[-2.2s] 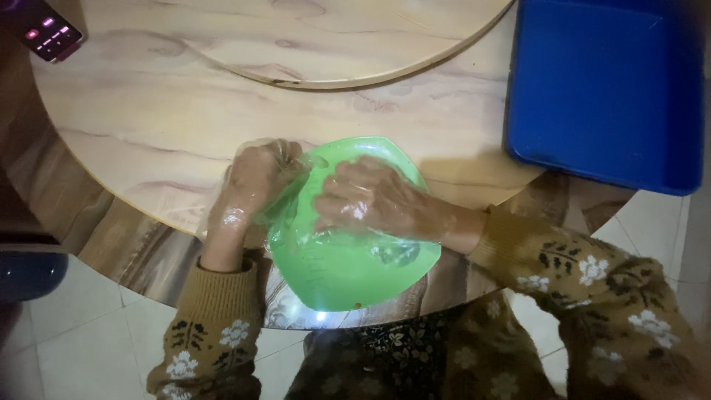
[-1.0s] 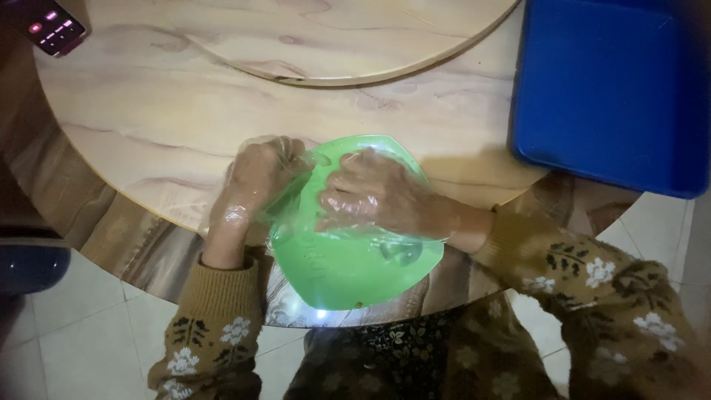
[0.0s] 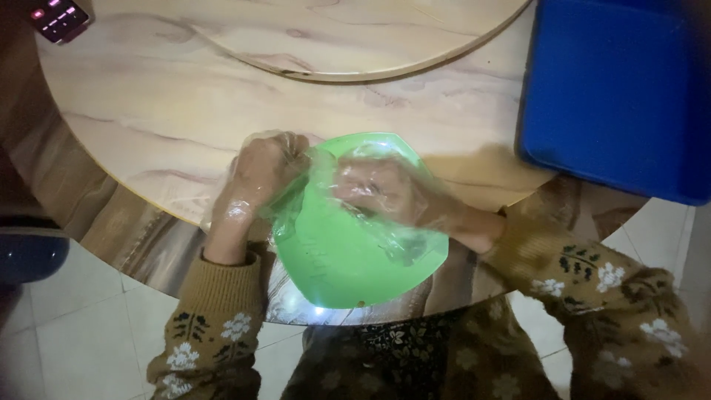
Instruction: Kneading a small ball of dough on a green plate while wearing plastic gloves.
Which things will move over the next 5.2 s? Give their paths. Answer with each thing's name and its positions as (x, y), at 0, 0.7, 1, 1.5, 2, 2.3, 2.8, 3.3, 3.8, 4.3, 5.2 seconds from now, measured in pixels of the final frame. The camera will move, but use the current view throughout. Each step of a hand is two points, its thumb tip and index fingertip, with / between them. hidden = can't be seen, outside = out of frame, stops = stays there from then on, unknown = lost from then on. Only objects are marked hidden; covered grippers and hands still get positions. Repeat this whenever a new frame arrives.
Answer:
left hand: (306, 161)/(302, 151) (307, 158)/(305, 150) (306, 161)/(305, 150) (308, 162)/(301, 154) (306, 160)/(305, 153) (307, 161)/(306, 153) (347, 153)/(285, 127) (413, 217)/(420, 208) (427, 282)/(456, 254) (350, 194)/(344, 189) (307, 153)/(316, 143)
right hand: (338, 200)/(323, 192) (340, 194)/(351, 211) (329, 213)/(351, 216) (331, 233)/(334, 207) (329, 235)/(331, 219) (328, 222)/(351, 224) (387, 165)/(372, 166) (379, 155)/(386, 91) (340, 256)/(303, 219) (373, 215)/(352, 192) (333, 231)/(328, 205)

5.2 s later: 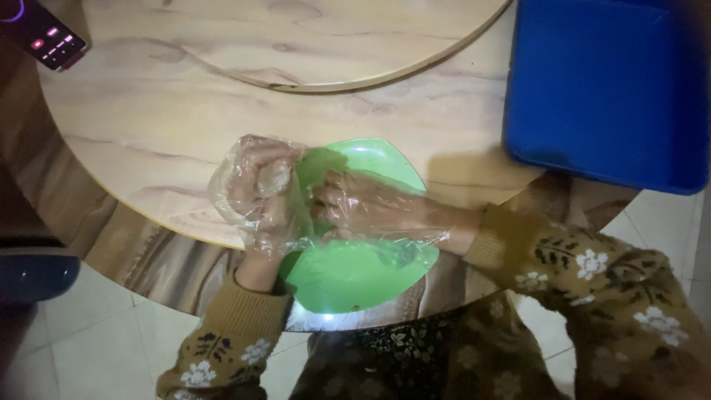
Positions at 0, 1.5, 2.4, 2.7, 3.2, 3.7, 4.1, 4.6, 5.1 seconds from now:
green plastic plate: (353, 226) (352, 223) (351, 227) (350, 227) (354, 228) (344, 227) (350, 225) (358, 229) (358, 209)
left hand: (286, 165)/(296, 155) (377, 211)/(365, 218) (391, 228)/(368, 206) (386, 203)/(372, 181) (373, 204)/(363, 216) (380, 230)/(370, 192) (376, 216)/(368, 189) (368, 209)/(359, 205) (369, 224)/(369, 170)
right hand: (325, 238)/(319, 213) (395, 149)/(356, 144) (403, 216)/(362, 144) (426, 224)/(365, 141) (377, 163)/(353, 166) (344, 189)/(342, 196) (346, 169)/(346, 165) (352, 156)/(356, 142) (369, 139)/(372, 130)

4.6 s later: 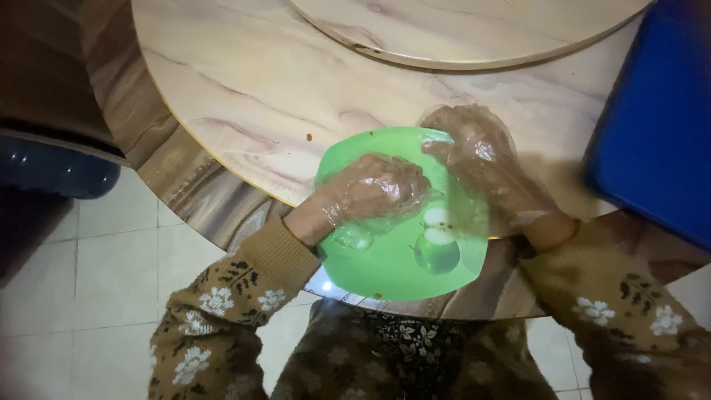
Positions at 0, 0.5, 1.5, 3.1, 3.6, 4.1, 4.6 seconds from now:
small brown dough ball: (419, 167) (424, 170) (415, 171) hidden (396, 173) (395, 177) (394, 182)
green plastic plate: (401, 213) (405, 194) (417, 196) (408, 185) (401, 190) (409, 191) (406, 195)
left hand: (418, 196)/(410, 189) (429, 210)/(441, 155) (391, 162)/(401, 121) (409, 147)/(401, 147) (385, 130)/(395, 120) (362, 121)/(376, 122) (357, 115)/(377, 126)
right hand: (417, 138)/(424, 124) (438, 124)/(444, 116) (382, 169)/(384, 158) (510, 172)/(471, 108) (380, 198)/(377, 130) (386, 198)/(387, 181) (385, 195)/(378, 165)

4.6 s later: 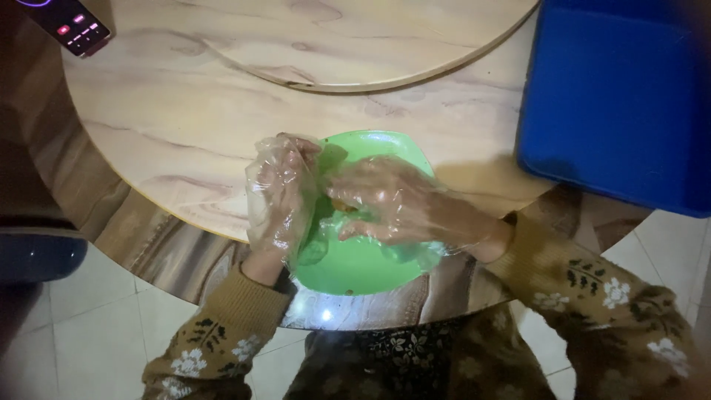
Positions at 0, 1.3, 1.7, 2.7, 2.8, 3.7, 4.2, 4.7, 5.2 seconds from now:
small brown dough ball: (343, 203) hidden hidden hidden hidden hidden hidden hidden (374, 231)
left hand: (297, 148)/(321, 153) (272, 137)/(315, 149) (273, 131)/(316, 142) (281, 144)/(315, 150) (281, 145)/(314, 153) (279, 140)/(317, 151) (287, 144)/(320, 152) (290, 143)/(318, 149) (301, 152)/(323, 156)
right hand: (338, 217)/(325, 190) (338, 245)/(345, 209) (323, 241)/(329, 214) (339, 237)/(351, 206) (337, 231)/(340, 200) (338, 222)/(361, 220) (340, 211)/(364, 205) (340, 235)/(348, 214) (340, 210)/(358, 210)

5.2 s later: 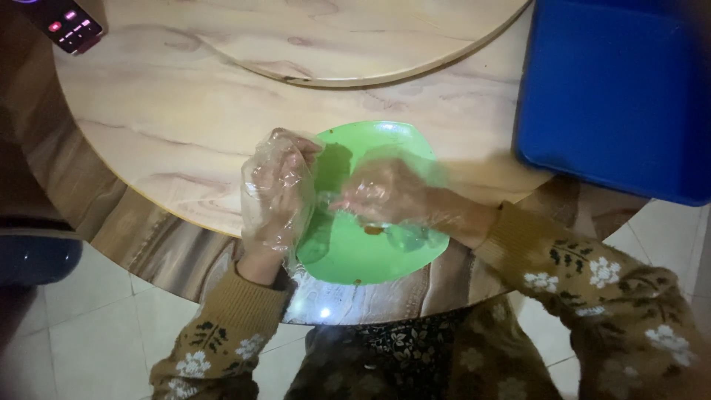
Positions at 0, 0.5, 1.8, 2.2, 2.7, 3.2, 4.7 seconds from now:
small brown dough ball: (372, 227) (370, 175) hidden (373, 165) (372, 168) hidden hidden
left hand: (299, 148)/(320, 152) (381, 210)/(382, 153) (393, 184)/(369, 174) (401, 185)/(376, 162) (384, 205)/(403, 167) (378, 182)/(369, 178) (377, 195)/(391, 168)
right hand: (338, 206)/(356, 206) (431, 129)/(404, 112) (464, 57)/(412, 84) (490, 129)/(420, 80) (408, 77)/(396, 107) (407, 75)/(398, 108) (398, 76)/(388, 121)

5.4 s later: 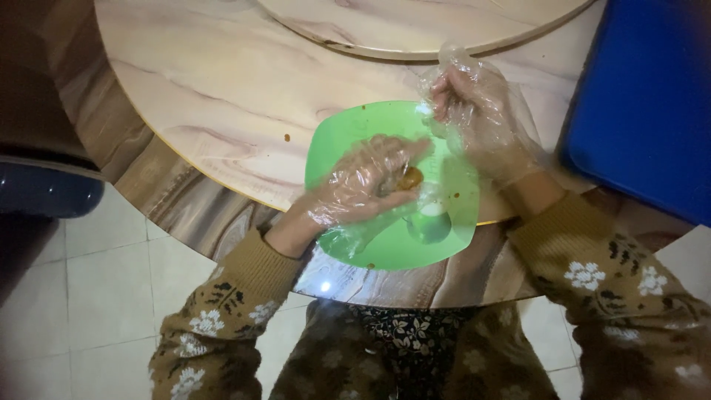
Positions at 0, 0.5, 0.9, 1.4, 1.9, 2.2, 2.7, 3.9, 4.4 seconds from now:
small brown dough ball: (407, 179) (403, 173) (400, 169) (396, 163) (393, 173) (391, 179) (388, 188) (391, 170) (396, 164)
left hand: (422, 189)/(431, 151) (396, 198)/(415, 177) (411, 185)/(416, 156) (348, 149)/(366, 111) (351, 130)/(356, 101) (352, 130)/(355, 100) (399, 178)/(400, 115) (377, 181)/(386, 167) (387, 162)/(386, 143)
right hand: (458, 60)/(433, 100) (454, 63)/(432, 104) (443, 79)/(426, 114) (422, 129)/(418, 139) (376, 182)/(382, 175) (375, 187)/(382, 179) (404, 170)/(408, 149) (415, 160)/(385, 186) (385, 181)/(399, 175)

